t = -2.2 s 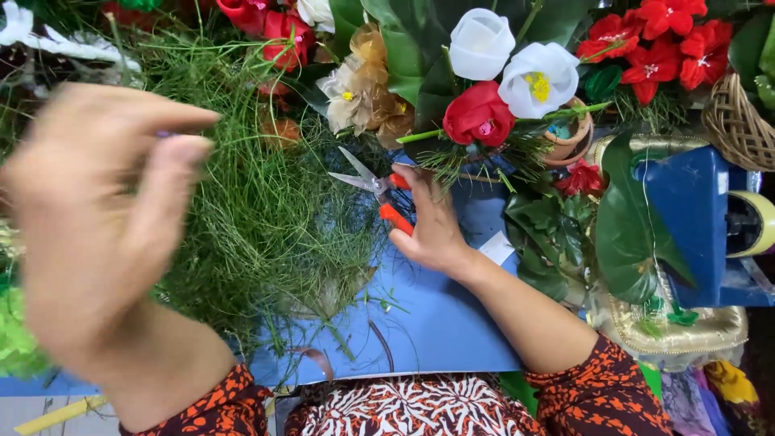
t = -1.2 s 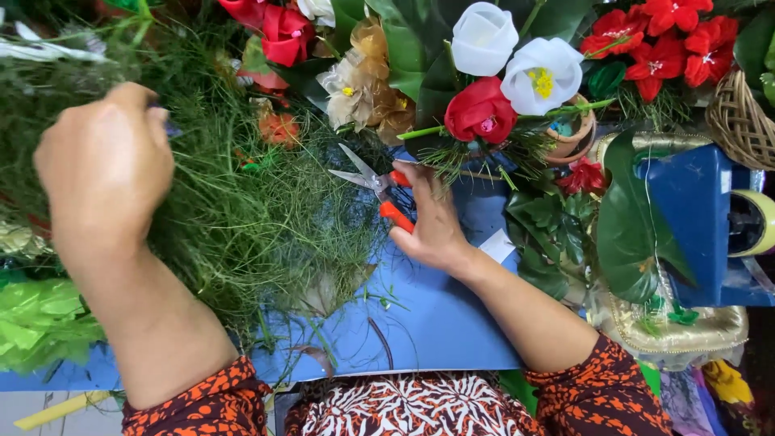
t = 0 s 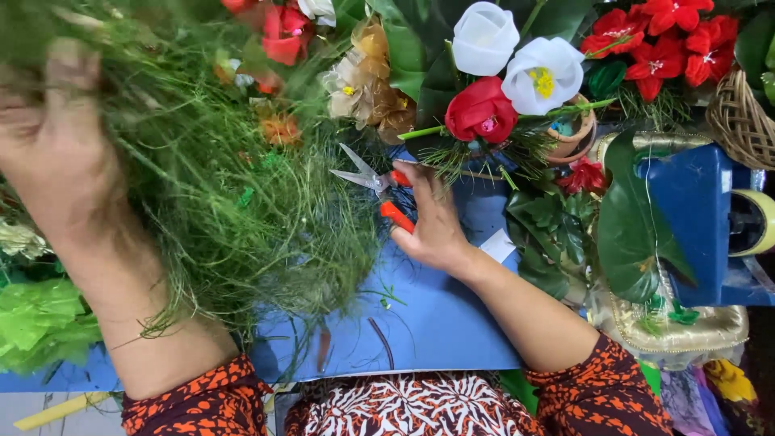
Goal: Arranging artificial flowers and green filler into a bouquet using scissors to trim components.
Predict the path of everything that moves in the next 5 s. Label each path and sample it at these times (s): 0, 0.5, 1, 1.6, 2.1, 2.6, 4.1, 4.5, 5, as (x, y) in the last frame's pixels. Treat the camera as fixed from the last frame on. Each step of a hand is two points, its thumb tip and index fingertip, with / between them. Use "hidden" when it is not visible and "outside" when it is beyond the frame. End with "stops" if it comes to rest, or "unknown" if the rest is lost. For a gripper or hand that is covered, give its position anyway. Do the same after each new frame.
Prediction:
orange-handled scissors: (381, 185) (381, 186) (383, 187) (383, 188) (384, 186) (385, 187) (376, 198) (370, 207) (339, 176)
large bunch of wispy green filler: (170, 133) (198, 145) (175, 131) (173, 140) (167, 108) (166, 102) (178, 116) (191, 104) (187, 104)
left hand: (80, 69)/(50, 31) (165, 65)/(135, 22) (288, 197)/(270, 200) (270, 191)/(246, 180) (217, 116)/(180, 92) (204, 133)/(167, 107) (278, 164)/(267, 150) (270, 150)/(264, 146) (292, 185)/(259, 136)
right hand: (397, 224)/(397, 165) (396, 224)/(395, 166) (396, 225)/(397, 167) (396, 226)/(394, 165) (396, 224)/(397, 167) (396, 225)/(398, 167) (393, 235)/(382, 176) (389, 237)/(376, 180) (361, 220)/(357, 163)

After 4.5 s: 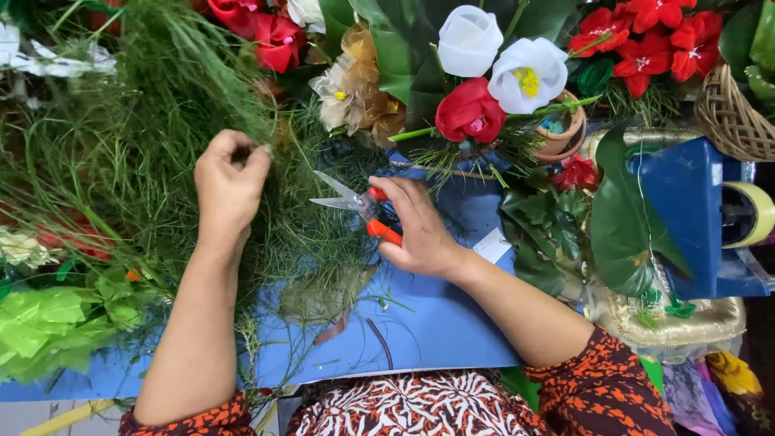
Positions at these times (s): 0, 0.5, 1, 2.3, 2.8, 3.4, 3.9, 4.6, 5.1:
orange-handled scissors: (366, 206) (334, 176) (336, 191) (332, 188) (330, 193) (329, 197) (330, 197) (327, 189) (332, 175)
large bunch of wispy green filler: (188, 109) (182, 109) (184, 118) (187, 117) (188, 116) (187, 114) (195, 104) (187, 108) (206, 135)
left hand: (267, 152)/(260, 149) (289, 186)/(255, 138) (253, 153)/(251, 142) (258, 144)/(263, 141) (262, 146)/(267, 137) (263, 143)/(265, 138) (263, 145)/(264, 141) (257, 167)/(251, 169) (277, 239)/(260, 242)
right hand: (385, 236)/(371, 179) (357, 219)/(351, 163) (364, 227)/(358, 184) (359, 216)/(352, 180) (351, 224)/(351, 189) (344, 231)/(350, 201) (347, 230)/(355, 209) (342, 225)/(343, 189) (343, 216)/(346, 180)

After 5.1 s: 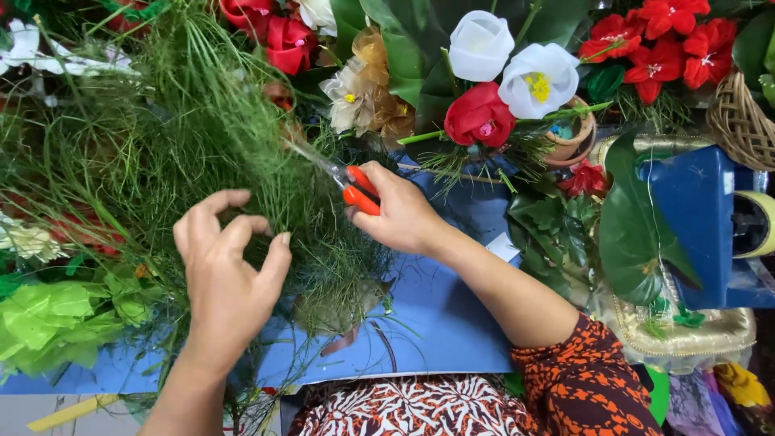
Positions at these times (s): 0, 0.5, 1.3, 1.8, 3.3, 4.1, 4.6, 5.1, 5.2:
orange-handled scissors: (340, 176) (336, 188) (339, 193) (333, 209) (333, 207) (347, 211) (343, 202) stops
large bunch of wispy green filler: (218, 133) (222, 133) (208, 135) (199, 140) (209, 137) stops
small sprig of green stems: hidden hidden hidden hidden (279, 202) (279, 215) (297, 220) (216, 155) (221, 152)
left hand: (285, 237)/(268, 240) (293, 211)/(299, 202) (268, 205)/(269, 167) (253, 193)/(257, 188) (282, 199)/(291, 207) (275, 211)/(304, 223) (291, 209)/(316, 231) (234, 162)/(234, 137) (235, 168)/(241, 141)
right hand: (350, 217)/(354, 180) (349, 227)/(349, 191) (357, 232)/(356, 202) (355, 244)/(350, 214) (348, 240)/(355, 222) (367, 241)/(362, 235) (360, 231)/(364, 227) (357, 245)/(343, 244) (357, 240)/(343, 242)

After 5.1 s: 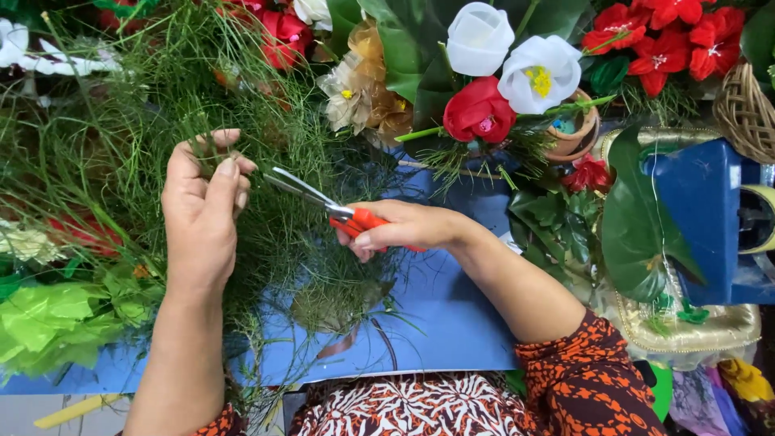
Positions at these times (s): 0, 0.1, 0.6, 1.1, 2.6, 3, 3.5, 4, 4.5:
orange-handled scissors: (335, 211) (337, 205) (338, 197) (338, 192) (345, 218) stops
small sprig of green stems: (212, 155) (216, 152) (255, 171) (226, 169) (346, 158) (433, 233) (502, 241) (577, 183) (571, 170)
left hand: (229, 163)/(230, 137) (231, 168)/(237, 140) (276, 185)/(262, 152) (247, 161)/(232, 149) (352, 170)/(353, 156) (416, 236)/(420, 241) (481, 248)/(478, 252) (453, 221)/(455, 180) (444, 211)/(451, 180)
right hand: (355, 245)/(342, 243) (356, 240)/(342, 241) (351, 229)/(339, 232) (342, 225)/(338, 220) (346, 232)/(351, 205) (412, 283)/(402, 203) (478, 252)/(480, 235) (566, 176)/(575, 167) (565, 164)/(570, 155)

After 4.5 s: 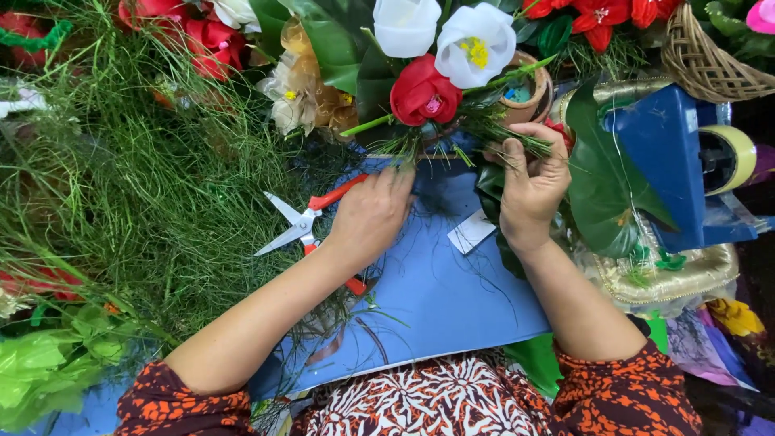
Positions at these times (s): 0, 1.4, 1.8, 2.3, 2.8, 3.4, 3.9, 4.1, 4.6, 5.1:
small sprig of green stems: (518, 140) (501, 149) (508, 145) (528, 156) (521, 135) (501, 129) (501, 129) (496, 128) (494, 127) (494, 118)
left hand: (407, 200)/(408, 168) (392, 180)/(401, 158) (394, 174)/(401, 164) (394, 176)/(401, 155) (400, 178)/(405, 148) (397, 182)/(404, 152) (402, 189)/(403, 146) (402, 190)/(402, 147) (404, 180)/(400, 155) (389, 176)/(403, 148)
right hand: (511, 136)/(515, 126) (489, 140)/(500, 136) (496, 137)/(504, 133) (523, 145)/(528, 146) (514, 130)/(520, 131) (494, 123)/(504, 121) (488, 119)/(499, 117) (480, 120)/(492, 119) (473, 116)/(480, 117) (476, 107)/(482, 111)

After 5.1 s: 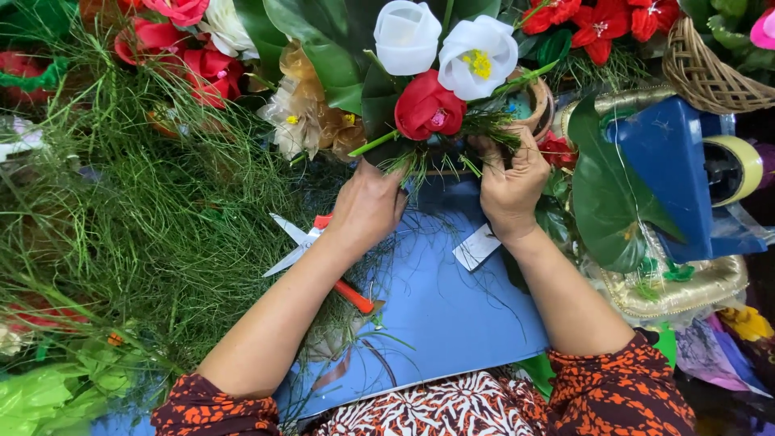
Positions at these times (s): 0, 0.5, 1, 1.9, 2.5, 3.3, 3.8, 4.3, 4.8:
small sprig of green stems: (498, 137) (496, 143) (569, 158) (462, 209) (430, 231) (539, 166) (525, 173) (509, 150) (509, 157)
left hand: (392, 194)/(406, 165) (394, 194)/(403, 164) (402, 202)/(402, 169) (457, 219)/(455, 194) (409, 223)/(414, 208) (412, 214)/(392, 179) (397, 179)/(361, 133) (401, 164)/(370, 138) (412, 147)/(375, 131)
right hand: (479, 127)/(485, 130) (478, 133)/(483, 134) (578, 148)/(579, 155) (461, 211)/(468, 205) (438, 253)/(445, 221) (522, 158)/(525, 155) (507, 161)/(511, 158) (486, 141)/(492, 138) (489, 145)/(496, 141)

